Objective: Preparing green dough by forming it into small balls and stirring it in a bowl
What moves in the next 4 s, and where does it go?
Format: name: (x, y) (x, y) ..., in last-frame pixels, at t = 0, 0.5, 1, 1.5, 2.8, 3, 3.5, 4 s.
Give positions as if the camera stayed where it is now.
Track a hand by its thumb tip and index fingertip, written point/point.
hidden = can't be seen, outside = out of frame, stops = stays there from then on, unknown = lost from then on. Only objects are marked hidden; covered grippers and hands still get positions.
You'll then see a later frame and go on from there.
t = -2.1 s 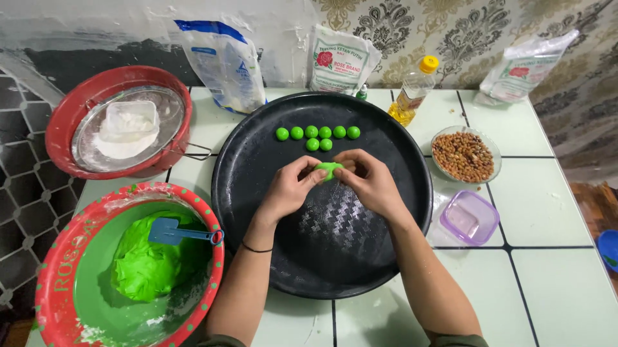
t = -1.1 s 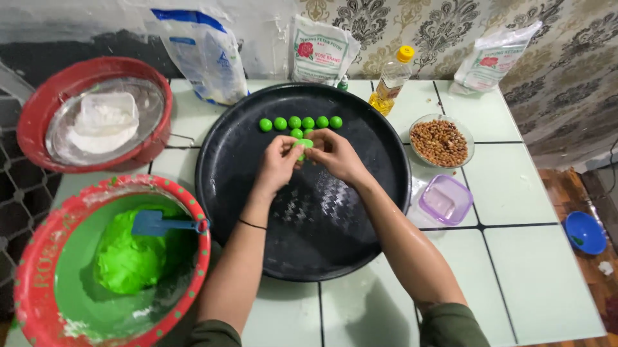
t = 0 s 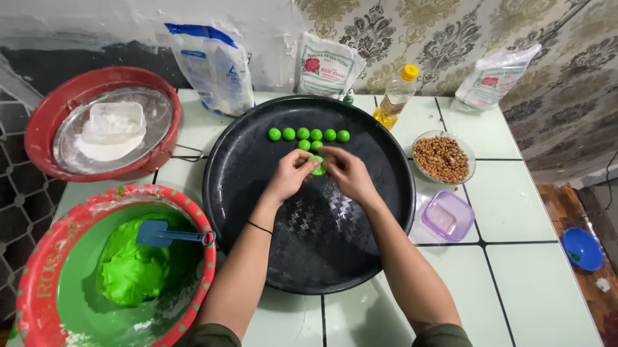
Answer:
left hand: (318, 162)/(315, 157) (315, 158)/(316, 159) (319, 163)/(319, 159) (318, 162)/(323, 160) (321, 166)/(322, 144) (322, 172)/(324, 150) (325, 167)/(323, 162) (324, 173)/(321, 168)
right hand: (324, 166)/(319, 149) (324, 161)/(325, 150) (327, 162)/(330, 149) (339, 151)/(339, 142) (337, 160)/(331, 152) (327, 177)/(328, 153) (335, 170)/(336, 155) (330, 170)/(324, 167)

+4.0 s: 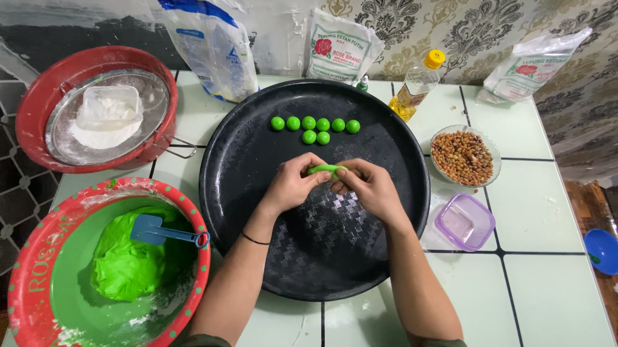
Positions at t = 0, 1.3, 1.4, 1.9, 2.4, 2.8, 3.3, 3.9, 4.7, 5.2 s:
small piece of green dough: (326, 170) (341, 165) (344, 164) (330, 167) (336, 163) (332, 167) (342, 169) (333, 166) (329, 170) (325, 167)
left hand: (329, 174)/(327, 167) (336, 174)/(336, 168) (337, 174)/(338, 172) (329, 160)/(330, 154) (338, 168)/(334, 153) (334, 163)/(335, 164) (336, 176)/(337, 166) (333, 172)/(329, 164) (328, 167)/(326, 168) (329, 168)/(327, 166)
right hand: (336, 172)/(330, 167) (344, 168)/(344, 157) (349, 162)/(349, 153) (332, 178)/(332, 168) (338, 171)/(341, 155) (335, 175)/(336, 161) (357, 159)/(359, 145) (342, 173)/(339, 156) (329, 180)/(334, 169) (332, 175)/(332, 161)

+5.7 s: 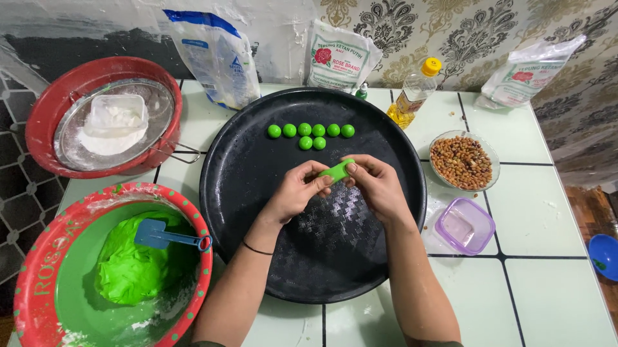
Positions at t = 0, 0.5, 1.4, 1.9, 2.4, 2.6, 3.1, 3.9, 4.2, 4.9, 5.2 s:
small piece of green dough: (337, 172) (339, 173) (337, 171) (340, 175) (335, 173) (340, 174) (339, 177) (325, 171) (325, 172) (334, 164) (324, 169)
left hand: (330, 178)/(332, 172) (327, 176)/(331, 160) (334, 178)/(331, 173) (338, 185)/(336, 172) (331, 181)/(330, 172) (335, 180)/(333, 173) (339, 189)/(338, 169) (330, 174)/(327, 160) (324, 174)/(320, 155) (322, 173)/(324, 148) (323, 168)/(325, 156)
right hand: (348, 165)/(343, 157) (351, 166)/(352, 151) (454, 210)/(461, 220) (443, 210)/(453, 197) (345, 206)/(344, 170) (335, 213)/(333, 178) (344, 187)/(344, 165) (340, 165)/(333, 159) (325, 177)/(332, 164) (338, 171)/(341, 159) (338, 178)/(329, 165)

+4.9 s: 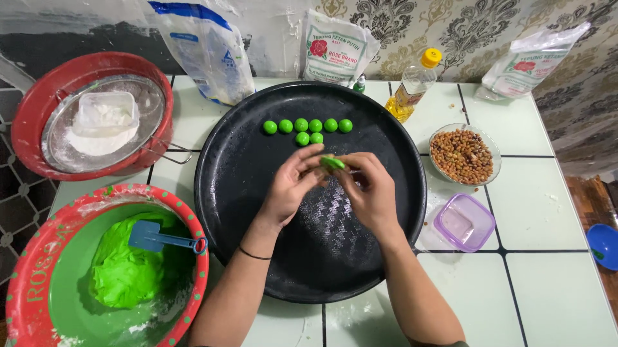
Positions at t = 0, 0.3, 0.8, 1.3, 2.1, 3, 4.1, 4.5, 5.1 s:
small piece of green dough: (332, 163) (322, 168) (334, 173) (328, 175) (331, 169) (336, 176) (331, 169) (330, 175) (337, 176)
left hand: (320, 172)/(322, 145) (322, 166)/(323, 154) (330, 175)/(333, 163) (331, 175)/(329, 165) (325, 168)/(329, 160) (333, 178)/(333, 176) (328, 172)/(328, 167) (329, 170)/(329, 170) (332, 181)/(333, 176)
right hand: (336, 170)/(340, 157) (337, 177)/(328, 165) (338, 173)/(339, 167) (332, 182)/(334, 168) (331, 183)/(332, 169) (337, 185)/(338, 169) (335, 177)/(336, 161) (337, 179)/(332, 169) (344, 180)/(342, 167)

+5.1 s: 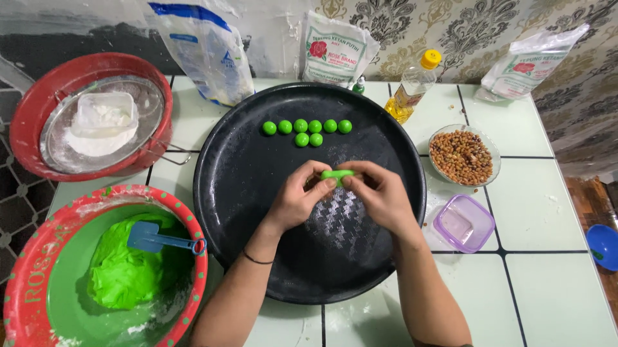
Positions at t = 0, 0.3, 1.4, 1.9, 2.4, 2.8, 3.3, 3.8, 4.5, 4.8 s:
small piece of green dough: (337, 175) (345, 176) (339, 171) (334, 170) (335, 163) (339, 160) (343, 171) (343, 178) (332, 175) (335, 176)
left hand: (332, 180)/(333, 175) (336, 186)/(339, 176) (337, 181)/(333, 161) (326, 168)/(322, 167) (327, 170)/(326, 169) (332, 171)/(334, 160) (339, 178)/(338, 157) (341, 183)/(339, 166) (325, 168)/(335, 171) (325, 166)/(335, 179)
right hand: (344, 180)/(342, 167) (358, 168)/(357, 157) (346, 175)/(346, 157) (344, 173)/(346, 164) (341, 169)/(347, 166) (339, 171)/(348, 160) (353, 168)/(350, 162) (356, 171)/(348, 173) (340, 177)/(340, 166) (338, 184)/(337, 166)

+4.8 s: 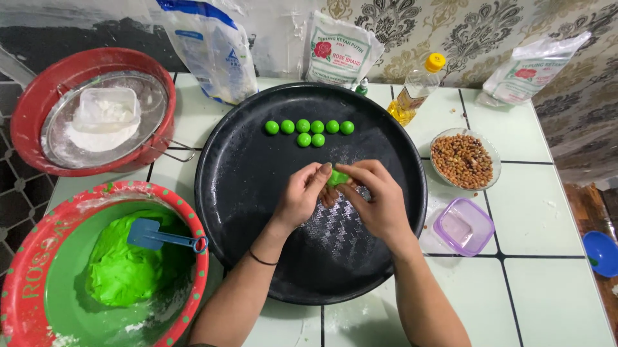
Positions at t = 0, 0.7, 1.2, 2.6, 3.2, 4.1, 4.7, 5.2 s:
left hand: (328, 168)/(337, 180) (333, 171)/(335, 168) (332, 175)/(336, 171) (328, 168)/(339, 191) (329, 170)/(334, 181) (331, 173)/(336, 180) (335, 177)/(340, 165) (334, 182)/(335, 174)
right hand: (340, 185)/(340, 167) (344, 180)/(341, 169) (347, 179)/(341, 172) (342, 179)/(340, 169) (350, 175)/(338, 169) (341, 182)/(338, 167) (339, 183)/(338, 181) (338, 189)/(340, 170)

